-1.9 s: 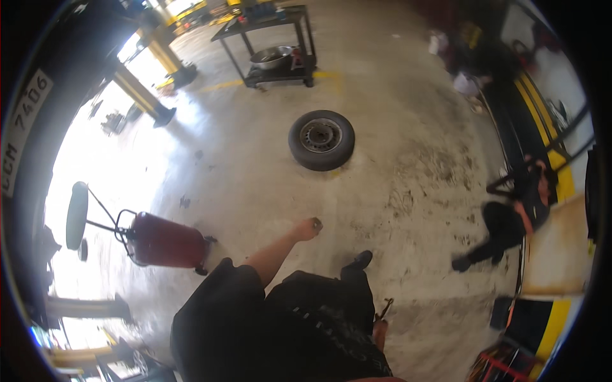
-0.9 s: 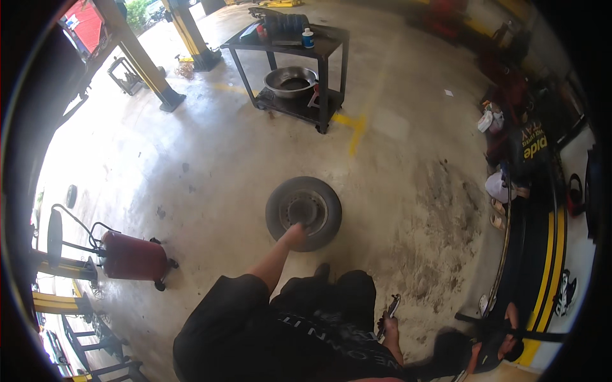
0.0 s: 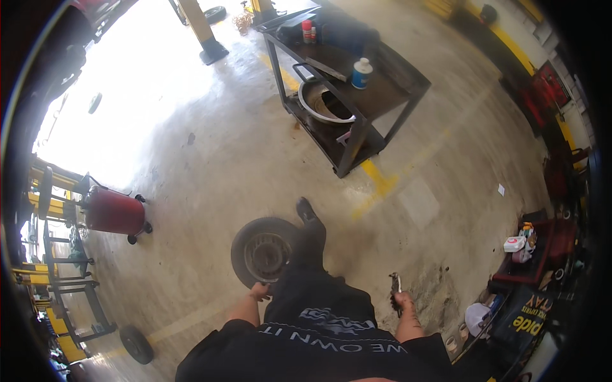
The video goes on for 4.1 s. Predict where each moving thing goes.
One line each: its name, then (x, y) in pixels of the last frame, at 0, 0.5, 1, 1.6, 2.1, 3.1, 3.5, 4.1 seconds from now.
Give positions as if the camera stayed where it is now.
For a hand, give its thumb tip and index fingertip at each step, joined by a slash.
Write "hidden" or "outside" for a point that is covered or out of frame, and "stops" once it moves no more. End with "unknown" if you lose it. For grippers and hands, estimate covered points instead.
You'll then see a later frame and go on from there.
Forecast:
metal locking pliers: (396, 291) (364, 225) (320, 187) (260, 186) (259, 245) outside (223, 381) (190, 371)
small threaded metal fitting: (393, 276) hidden hidden hidden hidden hidden hidden (190, 375)
small dark metal part with pin: (245, 208) (239, 156) (224, 140) hidden hidden hidden outside hidden
left hand: (271, 284)/(267, 289) (245, 151)/(244, 156) (230, 139)/(227, 145) (268, 86)/(271, 88) (278, 107)/(281, 110) (384, 300)/(386, 294) outside outside
right hand: (392, 292)/(391, 299) (361, 225)/(361, 234) (313, 185)/(313, 198) (259, 177)/(254, 188) (202, 155)/(201, 161) outside/(273, 380) (269, 287)/(267, 282) (194, 374)/(194, 366)

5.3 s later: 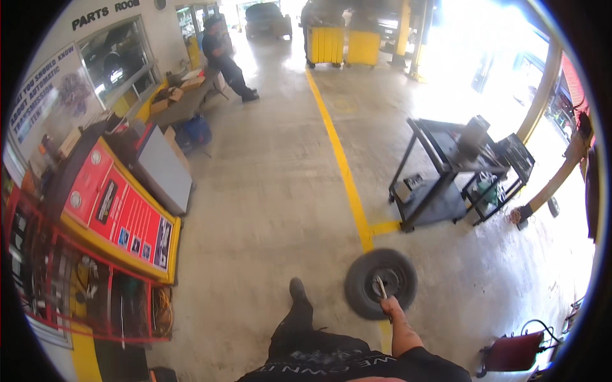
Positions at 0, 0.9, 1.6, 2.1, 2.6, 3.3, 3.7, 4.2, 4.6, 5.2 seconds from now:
metal locking pliers: (382, 290) (360, 173) (357, 118) (367, 83) (375, 79) (360, 59) (333, 46) (301, 34) (297, 27) (298, 28)
small threaded metal fitting: hidden hidden hidden hidden hidden (357, 58) (329, 46) (298, 33) stops
small dark metal part with pin: hidden hidden (301, 83) hidden hidden hidden hidden (286, 46) (285, 42) (285, 38)
left hand: (263, 368)/(265, 370) (276, 174)/(273, 178) (303, 81)/(302, 85) (315, 78)/(314, 81) (330, 67)/(330, 69) (327, 61)/(327, 64) (316, 56)/(316, 58) (287, 45)/(286, 47) (284, 51)/(284, 53) (286, 37)/(285, 39)
right hand: (379, 301)/(383, 308) (355, 174)/(357, 180) (355, 118)/(356, 122) (365, 83)/(365, 85) (372, 79)/(374, 81) (358, 59)/(360, 59) (332, 46)/(334, 47) (300, 33)/(301, 34) (295, 27)/(295, 28) (296, 28)/(297, 29)

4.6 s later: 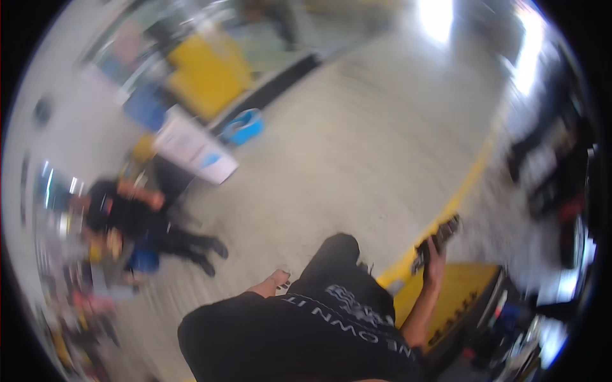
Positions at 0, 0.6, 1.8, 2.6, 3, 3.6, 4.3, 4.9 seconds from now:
metal locking pliers: (435, 243) (458, 219) (489, 228) (504, 226) (502, 221) (504, 235) (431, 262) (354, 335)
white thread seal tape roll: hidden hidden hidden (531, 297) (523, 300) (540, 269) (503, 258) (457, 374)
tool cabinet drawer: hidden (514, 264) (509, 275) (499, 271) (499, 271) (499, 271) hidden hidden
small threaded metal fitting: (455, 221) (462, 215) (491, 231) (504, 232) (500, 229) (499, 247) (421, 295) (355, 364)
small dark metal part with pin: (343, 235) (423, 145) hidden hidden hidden hidden hidden hidden
left hand: (290, 274)/(290, 278) (426, 151)/(422, 151) (509, 247)/(502, 247) (529, 289)/(530, 299) (524, 295)/(523, 304) (540, 261)/(538, 277) (499, 246)/(495, 272) (451, 372)/(461, 377)
right hand: (430, 236)/(428, 234) (455, 206)/(455, 210) (496, 222)/(491, 220) (511, 220)/(503, 225) (510, 215)/(502, 219) (512, 229)/(506, 234) (435, 271)/(427, 272) (360, 337)/(357, 337)

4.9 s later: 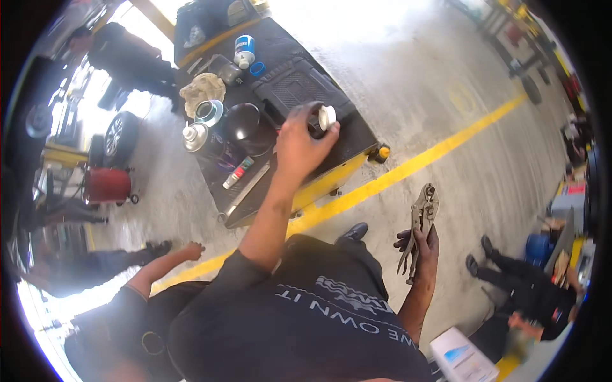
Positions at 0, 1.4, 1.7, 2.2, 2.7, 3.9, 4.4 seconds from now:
metal locking pliers: (421, 229) (310, 43) (297, 49) (292, 46) (291, 46) (254, 45) (255, 36)
white thread seal tape roll: (327, 117) (302, 92) stops
small threaded metal fitting: (429, 191) (288, 31) (278, 44) (267, 45) (266, 50) hidden (264, 53)
left hand: (333, 125)/(319, 105) (310, 50)/(330, 50) (301, 50)/(317, 48) (298, 45)/(312, 36) (300, 46)/(309, 41) (259, 63)/(267, 72) (267, 59)/(268, 65)
right hand: (418, 227)/(415, 220) (301, 47)/(304, 47) (286, 52)/(288, 58) (286, 46)/(289, 53) (291, 41)/(289, 48) (252, 40)/(252, 45) (248, 34)/(245, 34)

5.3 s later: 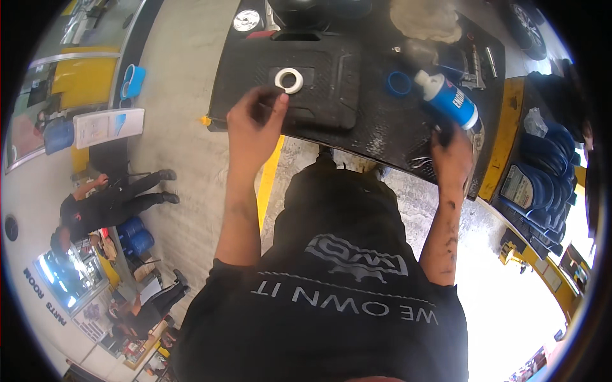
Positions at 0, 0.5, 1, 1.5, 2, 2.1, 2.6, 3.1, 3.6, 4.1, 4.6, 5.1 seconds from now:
white thread seal tape roll: (289, 80) (305, 81) (401, 132) (415, 153) (427, 158) (427, 158) (428, 173) (437, 192) (435, 193) (444, 201) (474, 205) (474, 207)
small threaded metal fitting: (438, 132) (443, 136) (443, 136) (443, 136) (443, 136) (443, 136) (443, 136) (443, 136) (443, 136) (443, 136) (443, 136) (446, 156)
left hand: (289, 97)/(280, 95) (301, 101)/(306, 67) (390, 109)/(393, 136) (398, 122)/(407, 147) (411, 149)/(413, 141) (411, 152)/(413, 143) (415, 157)/(409, 154) (421, 183)/(429, 176) (420, 186)/(423, 178) (418, 188)/(425, 179) (434, 144)/(439, 129) (444, 165)/(446, 152)
right hand: (436, 133)/(450, 122) (449, 170)/(467, 163) (392, 167)/(436, 122) (403, 178)/(425, 139) (409, 170)/(431, 146) (408, 171)/(431, 147) (412, 184)/(434, 160) (419, 200)/(425, 175) (430, 195)/(430, 172) (433, 196)/(437, 187) (461, 200)/(473, 188) (462, 201)/(474, 190)

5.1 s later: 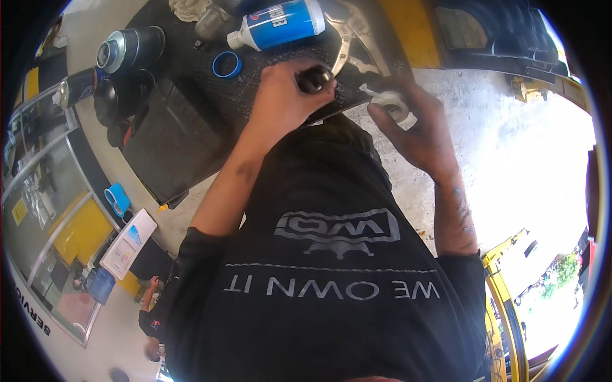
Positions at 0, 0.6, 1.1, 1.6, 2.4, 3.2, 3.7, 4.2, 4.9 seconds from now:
white thread seal tape roll: (390, 107) (356, 129) (355, 134) (359, 131) (363, 128) (364, 123) (362, 119) (356, 123) (352, 124)
small threaded metal fitting: (325, 76) (328, 113) (324, 117) (324, 113) (327, 115) (314, 104) (313, 104) (317, 106) (306, 102)
small dark metal part with pin: hidden hidden (319, 142) (319, 135) hidden hidden hidden hidden (303, 131)
left hand: (333, 85)/(326, 70) (333, 125)/(323, 111) (325, 124)/(324, 114) (321, 112)/(326, 111) (331, 128)/(331, 108) (311, 108)/(312, 97) (305, 110)/(310, 97) (314, 114)/(316, 96) (302, 105)/(304, 94)
right hand: (373, 111)/(378, 86) (345, 135)/(341, 107) (343, 140)/(339, 113) (347, 138)/(345, 113) (339, 123)/(345, 111) (341, 123)/(341, 97) (334, 112)/(342, 103) (330, 116)/(337, 101) (331, 120)/(337, 99)

